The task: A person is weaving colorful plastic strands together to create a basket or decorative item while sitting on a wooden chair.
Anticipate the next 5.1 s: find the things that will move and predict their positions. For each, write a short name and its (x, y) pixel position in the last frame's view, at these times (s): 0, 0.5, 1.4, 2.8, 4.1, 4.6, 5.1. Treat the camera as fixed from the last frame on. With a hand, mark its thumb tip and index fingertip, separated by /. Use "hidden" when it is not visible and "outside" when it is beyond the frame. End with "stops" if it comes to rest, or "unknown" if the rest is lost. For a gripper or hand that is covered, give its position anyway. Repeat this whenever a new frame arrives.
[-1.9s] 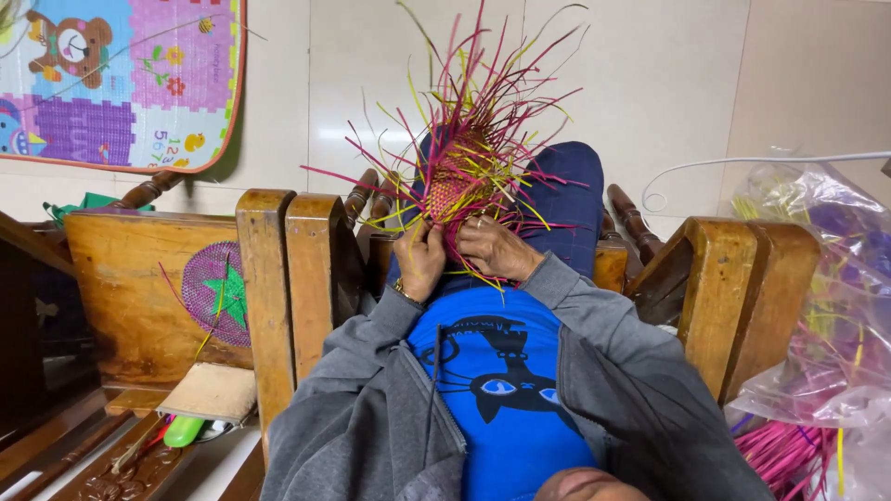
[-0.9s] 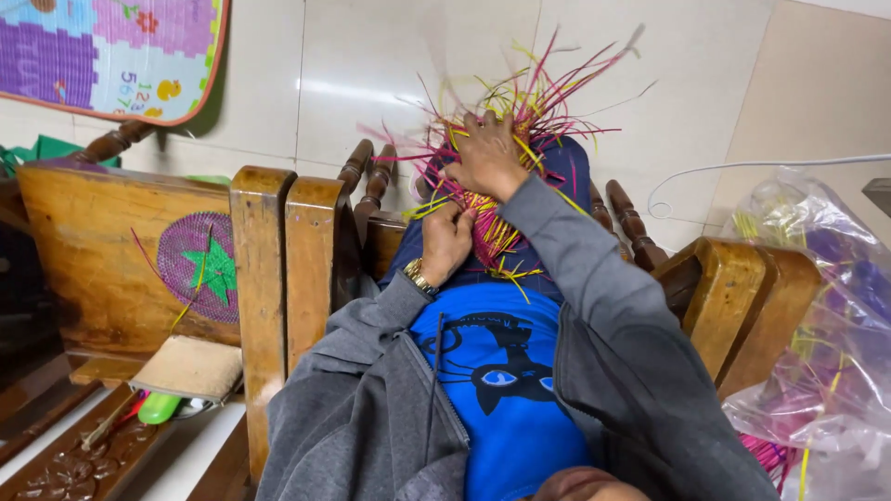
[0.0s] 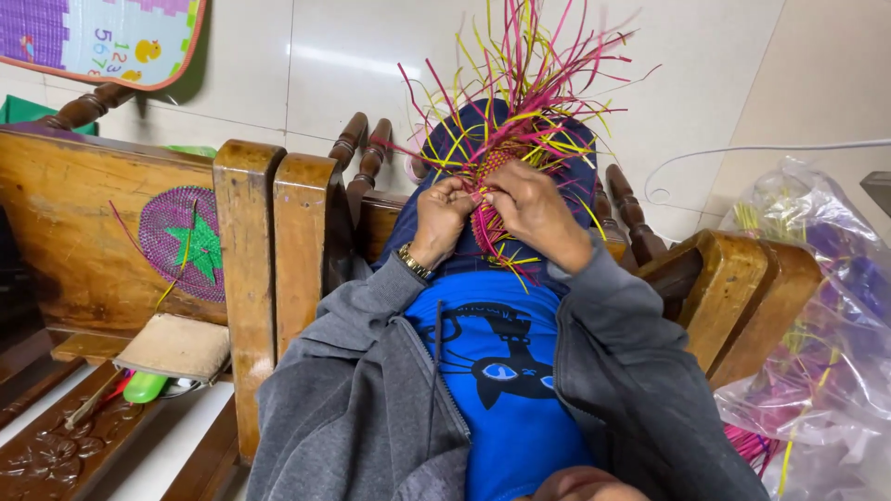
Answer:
left hand: (482, 196)/(475, 186) (478, 192)/(473, 180) (476, 186)/(468, 181) (460, 186)/(458, 192) (471, 179)/(476, 192) (474, 190)/(479, 193) (476, 189)/(482, 192)
right hand: (491, 193)/(482, 185) (471, 188)/(468, 174) (442, 242)/(446, 248) (478, 192)/(470, 192) (493, 167)/(505, 177) (482, 180)/(480, 173) (502, 185)/(495, 176)

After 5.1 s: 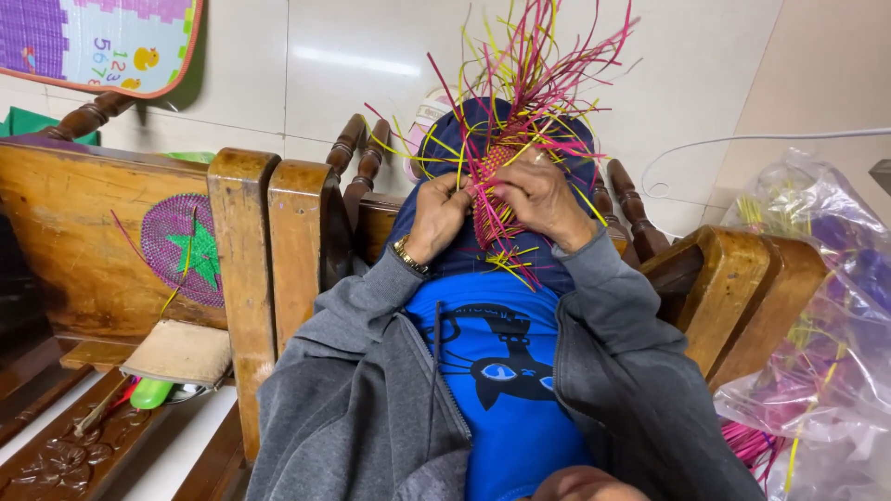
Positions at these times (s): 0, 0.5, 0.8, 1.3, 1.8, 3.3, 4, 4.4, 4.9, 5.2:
left hand: (471, 191)/(477, 194) (466, 196)/(475, 193) (470, 191)/(479, 189) (471, 190)/(482, 190) (476, 190)/(487, 188) (474, 181)/(483, 180) (482, 191)/(474, 157) (475, 185)/(477, 174) (477, 187)/(487, 181) (474, 172)/(468, 185)
right hand: (496, 187)/(488, 179) (475, 195)/(470, 189) (486, 185)/(483, 187) (484, 180)/(479, 177) (485, 189)/(473, 183) (481, 179)/(474, 178) (486, 230)/(490, 236) (497, 200)/(485, 191) (501, 182)/(484, 179) (443, 228)/(439, 230)

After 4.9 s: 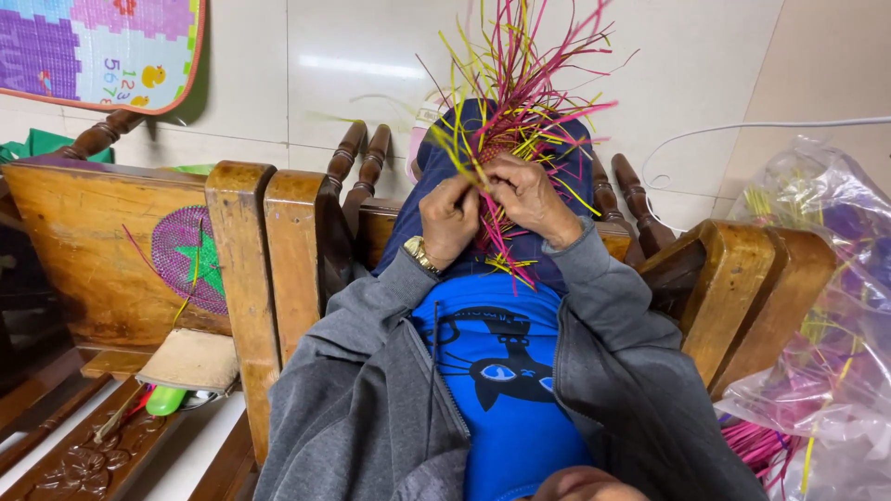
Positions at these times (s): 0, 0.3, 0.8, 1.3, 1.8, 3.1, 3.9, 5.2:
left hand: (470, 188)/(480, 181) (468, 173)/(463, 186) (465, 186)/(469, 186) (451, 172)/(457, 183) (461, 175)/(463, 186) (466, 184)/(473, 185) (459, 182)/(471, 183) (479, 190)/(481, 190)
right hand: (492, 182)/(475, 180) (435, 230)/(430, 233) (474, 184)/(469, 182) (461, 192)/(470, 183) (478, 215)/(462, 202) (468, 175)/(465, 174) (544, 159)/(558, 155) (486, 169)/(484, 179)

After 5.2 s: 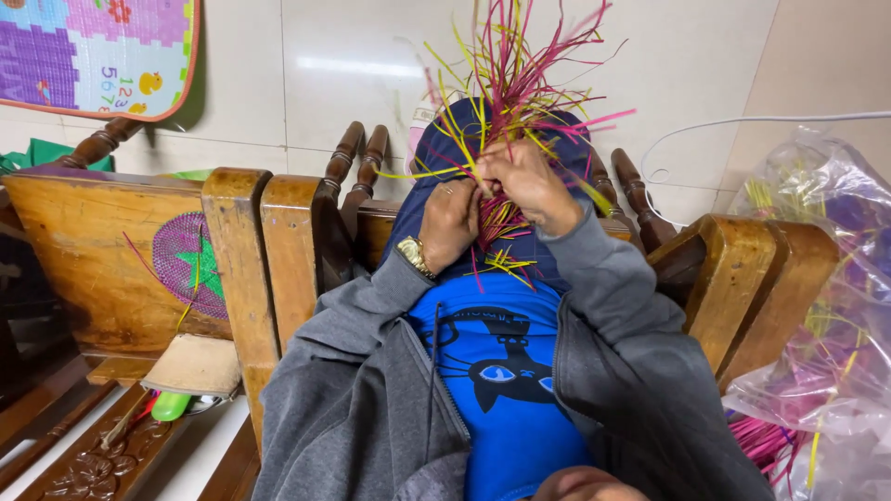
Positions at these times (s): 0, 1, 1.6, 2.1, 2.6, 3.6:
left hand: (475, 188)/(477, 188) (466, 177)/(472, 180) (466, 176)/(471, 185) (468, 182)/(474, 176) (470, 177)/(474, 179) (468, 166)/(470, 161)
right hand: (481, 167)/(479, 177) (469, 219)/(470, 221) (481, 193)/(488, 200) (478, 181)/(477, 171) (492, 200)/(480, 205) (456, 193)/(451, 199)

